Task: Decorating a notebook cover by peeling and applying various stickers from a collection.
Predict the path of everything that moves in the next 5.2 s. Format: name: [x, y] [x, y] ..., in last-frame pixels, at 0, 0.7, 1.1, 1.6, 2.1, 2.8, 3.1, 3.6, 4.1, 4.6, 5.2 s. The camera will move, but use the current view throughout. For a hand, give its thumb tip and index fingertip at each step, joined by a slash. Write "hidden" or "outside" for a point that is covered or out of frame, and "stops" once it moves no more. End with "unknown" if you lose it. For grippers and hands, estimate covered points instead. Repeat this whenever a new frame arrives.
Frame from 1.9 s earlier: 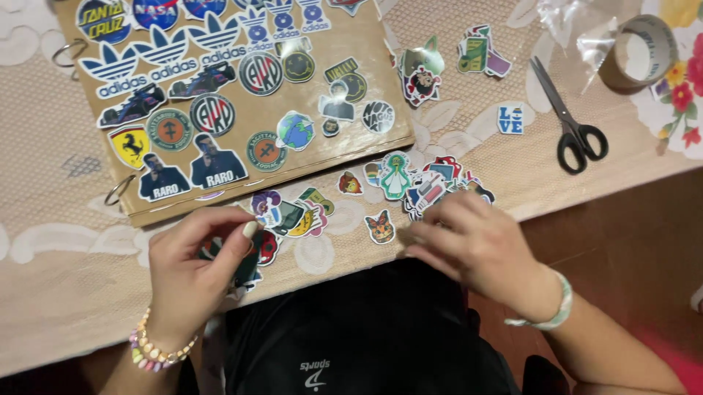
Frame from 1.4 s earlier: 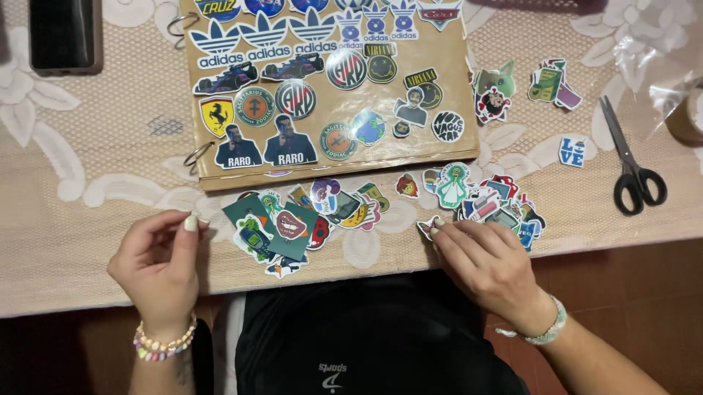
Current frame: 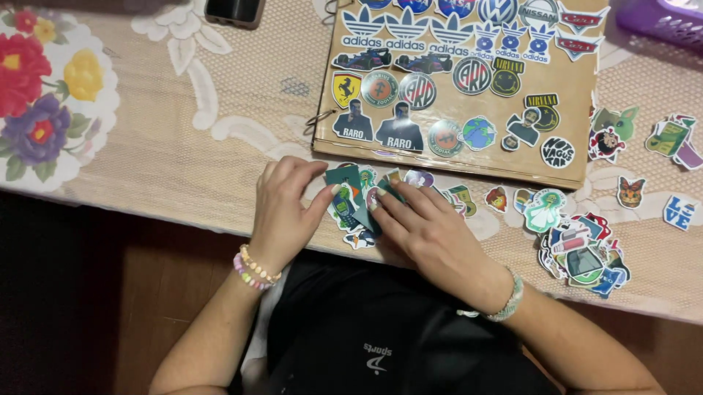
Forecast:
green Brazil flag sticker: [343, 181] [356, 169] [363, 156] [374, 195] [302, 147] [249, 109] stops
green Brazil flag sticker: [384, 197] [416, 194] [440, 196] [394, 186] [303, 137] [255, 105] stops
green robed figure sticker: hidden hidden hidden hidden hidden hidden hidden hidden hidden [308, 166] [289, 143]
green mobile phone sticker: [344, 208] [344, 208] [344, 208] [344, 208] [344, 208] hidden hidden hidden [310, 203] [300, 194] [298, 194]
red lips sticker: [375, 200] [415, 174] [415, 174] [415, 174] [415, 174] [393, 171] [385, 169] [381, 170] [383, 169] [383, 165] hidden
left hand: [337, 188]/[326, 168] [337, 160]/[335, 155] [345, 147]/[347, 142] [362, 174]/[369, 167] [289, 133]/[283, 112] [405, 272]/[430, 208] [367, 273]/[391, 202] [325, 268]/[344, 199] [309, 236]/[319, 162] [305, 219]/[299, 162] [311, 198]/[300, 163]
right hand: [378, 235]/[373, 204] [437, 212]/[439, 210] [456, 199]/[455, 201] [407, 207]/[406, 213] [488, 182]/[496, 168] [433, 246]/[441, 206] [455, 241]/[467, 220] [378, 250]/[380, 206] [371, 245]/[375, 188] [342, 252]/[347, 200] [348, 181]/[342, 166]

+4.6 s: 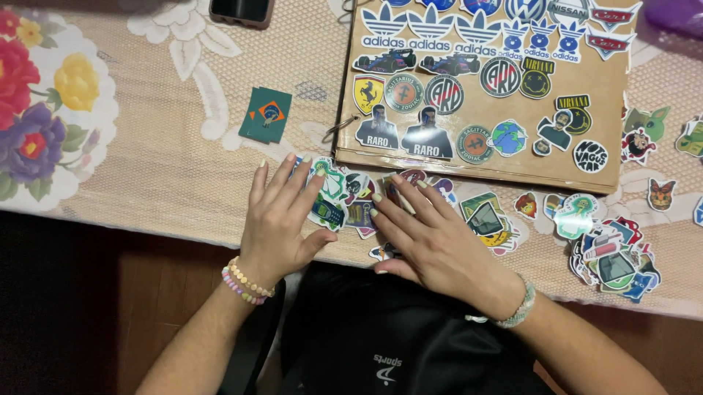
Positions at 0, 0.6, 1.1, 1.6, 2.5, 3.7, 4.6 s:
round maroon and yellow sticker: hidden hidden [360, 162] [490, 115] [483, 102] stops
green robed figure sticker: [327, 178] [305, 153] [296, 149] [293, 148] [298, 143] stops
green mobile phone sticker: [326, 212] [323, 210] [327, 217] [331, 215] hidden [320, 192] [320, 192]
pink flower sticker: hidden hidden hidden hidden hidden [507, 231] [515, 246]
left hand: [335, 240]/[322, 177] [336, 213]/[323, 177] [341, 223]/[339, 185] [349, 227]/[338, 180] [346, 282]/[365, 222] [446, 296]/[472, 239] [467, 299]/[497, 235]
right hand: [374, 271]/[376, 216] [374, 195]/[366, 178] [373, 198]/[373, 175] [507, 119]/[501, 110] [497, 221]/[486, 198] [476, 300]/[482, 260] [597, 267]/[612, 238]

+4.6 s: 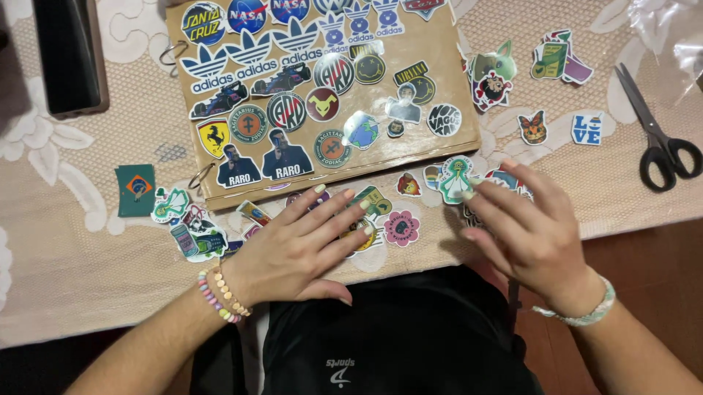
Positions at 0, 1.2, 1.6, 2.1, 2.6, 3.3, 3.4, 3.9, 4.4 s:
bunch of assorted stickers: [505, 187] [489, 201] [473, 198] [460, 153] [418, 145] [345, 143] [338, 146] [318, 156] [323, 159]
dark green and brown cup sticker: hidden hidden hidden hidden [535, 223] [543, 220] [540, 220] [557, 193] [572, 76]
Starbucks coffee cup sticker: hidden hidden hidden hidden [447, 171] [385, 165] [377, 168] [358, 175] [361, 180]
green alien head sticker: hidden hidden hidden hidden [438, 168] [377, 165] [371, 167] [352, 175] [354, 178]
thin pink and green sticker: hidden hidden hidden hidden hidden [362, 206] [356, 210] [336, 218] [338, 221]
pink and white cosmetics sticker: hidden [478, 201] [465, 179] [446, 146] [393, 141] [324, 139] [313, 141] [294, 150] [298, 154]
yellow smiley skull sticker: hidden hidden hidden hidden [427, 140] [363, 134] [355, 136] [335, 147] [336, 149]
left hand: [354, 303]/[366, 231] [440, 313]/[484, 242] [447, 311]/[482, 234] [485, 197]/[449, 116] [437, 173]/[435, 145] [369, 166]/[364, 145] [361, 169]/[354, 150] [342, 178]/[337, 155] [344, 181]/[338, 161]
right hand: [464, 231]/[469, 198] [504, 221]/[505, 161] [491, 211]/[483, 188] [466, 169]/[466, 139] [462, 144]/[461, 112] [553, 226]/[558, 209] [537, 234]/[543, 203] [569, 201]/[568, 198] [577, 85]/[576, 90]

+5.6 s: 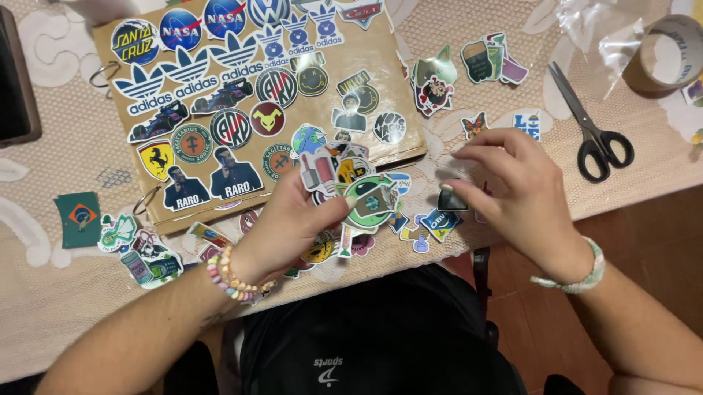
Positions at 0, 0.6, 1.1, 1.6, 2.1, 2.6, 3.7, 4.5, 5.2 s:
bunch of assorted stickers: [346, 181] [359, 183] [371, 176] [348, 186] [303, 191] [308, 181] [337, 178] [330, 167] [335, 136]
Starbucks coffee cup sticker: [375, 202] [468, 138] [462, 65] stops
green alien head sticker: [367, 202] [385, 202] [400, 195] [406, 171] [339, 69] stops
Baby Yoda sticker: hidden hidden hidden [371, 211] [326, 214] [353, 189] [420, 68] stops
small purple sticker: hidden hidden hidden hidden hidden [326, 190] [379, 187] [421, 75] [422, 73]
thin pink and green sticker: [346, 241] [358, 239] [368, 235] [343, 243] [305, 247] [313, 233] [324, 226] [324, 215] [346, 189]
pale green and black cartoon sticker: hidden hidden hidden hidden hidden [326, 221] [350, 217] [348, 203] [365, 170]
pink and white cosmetics sticker: [319, 173] [338, 177] [351, 170] [327, 181] [282, 186] [290, 178] [319, 171] [311, 158] [315, 140]
yellow smiley skull sticker: [351, 171] [370, 172] [383, 166] [358, 175] [314, 177] [321, 167] [353, 168] [345, 156] [350, 123]
left hand: [355, 199]/[353, 178] [364, 200]/[364, 176] [382, 197]/[382, 174] [354, 204]/[348, 183] [316, 204]/[310, 185] [324, 192]/[321, 174] [349, 187]/[350, 174] [344, 172]/[348, 156] [349, 145]/[342, 141]
right hand: [447, 180]/[460, 154] [474, 139]/[477, 117] [415, 192]/[418, 161] [419, 169]/[415, 150] [341, 84]/[353, 54] [375, 190]/[369, 169] [384, 195]/[382, 174] [413, 88]/[427, 88] [347, 199]/[354, 218]

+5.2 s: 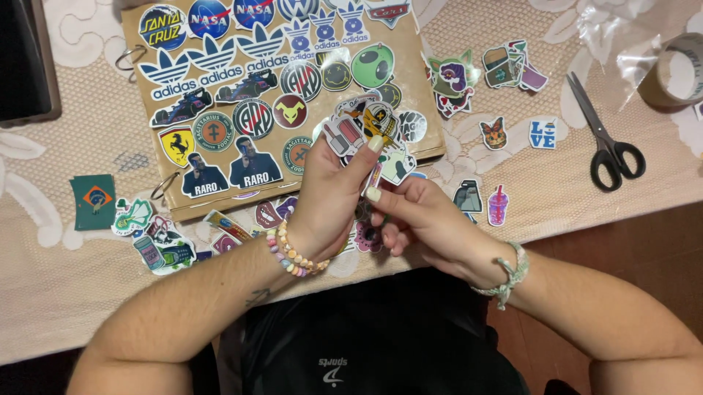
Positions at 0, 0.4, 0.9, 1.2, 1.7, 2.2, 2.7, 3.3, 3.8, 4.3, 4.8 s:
bunch of assorted stickers: [362, 132] [337, 119] [321, 132] [331, 139] [254, 144] [285, 172] [320, 171] [338, 172] [350, 171] [353, 168] [357, 160]
thin pink and green sticker: [371, 184] [411, 201] [447, 73] [446, 71] [446, 71] hidden hidden hidden hidden hidden hidden
pale green and black cartoon sticker: [397, 165] [366, 152] [349, 168] [366, 172] [506, 136] [444, 68] stops
pink and white cosmetics sticker: [343, 135] [315, 119] [296, 133] [306, 138] [231, 150] [268, 179] [308, 182] [357, 199] [381, 188] [527, 46] [540, 48]
blue and white penguin sticker: hidden hidden hidden hidden hidden hidden hidden hidden hidden [380, 190] [392, 175]
yellow smiley skull sticker: [379, 120] [352, 108] [335, 125] [348, 132] [272, 143] [300, 168] [337, 170] [362, 172] [375, 176] [387, 181] [389, 166]
black and white lettering sticker: hidden hidden hidden hidden hidden hidden hidden [330, 172] [346, 170] [348, 169] [354, 166]
left hand: [376, 141]/[369, 137] [348, 128]/[346, 108] [331, 144]/[329, 122] [343, 149]/[346, 128] [268, 155]/[276, 140] [297, 187]/[289, 181] [307, 176]/[302, 185] [365, 186]/[359, 161] [371, 185]/[367, 167] [371, 184]/[368, 170] [377, 180]/[371, 160]
right hand: [369, 195]/[374, 215] [424, 201]/[420, 193] [447, 86]/[458, 82] [378, 177]/[384, 181] [515, 155]/[533, 127] [457, 73]/[470, 61] [485, 82]/[480, 49] [359, 185]/[376, 164] [382, 169]/[378, 152] [547, 32]/[554, 14] [405, 174]/[408, 153]

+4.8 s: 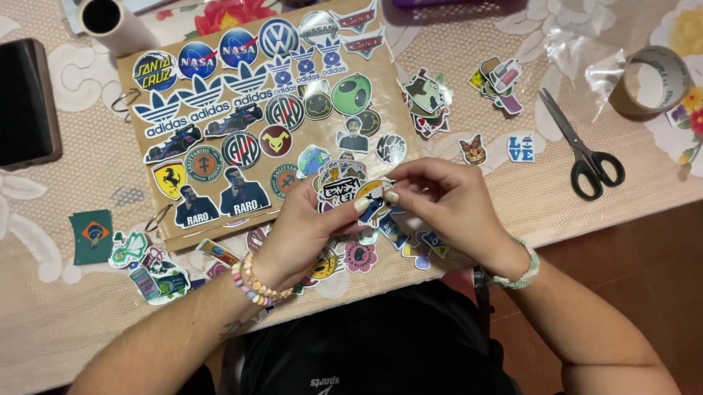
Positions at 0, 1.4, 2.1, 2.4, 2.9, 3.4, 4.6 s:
bunch of assorted stickers: [344, 187] [302, 190] [217, 205] [250, 210] [322, 203] [267, 202] [238, 203]
blue and white penguin sticker: [372, 202] hidden hidden hidden [505, 79] stops
yellow smiley skull sticker: [373, 191] [506, 98] [434, 76] [422, 104] stops
black and white lettering sticker: [341, 192] [304, 190] [220, 205] [254, 209] [343, 208] [357, 132] [335, 132]
small dark portrait sticker: hidden hidden [242, 211] [275, 219] [286, 215] [297, 211] [534, 47]
left hand: [363, 205]/[357, 185] [325, 205]/[326, 186] [213, 208]/[236, 203] [250, 217]/[276, 207] [340, 219]/[337, 191] [281, 212]/[278, 191] [226, 201]/[248, 202]
right hand: [389, 197]/[391, 178] [519, 89]/[531, 74] [443, 64]/[437, 55] [425, 95]/[428, 74] [353, 208]/[359, 196] [366, 131]/[367, 122] [547, 36]/[556, 27]

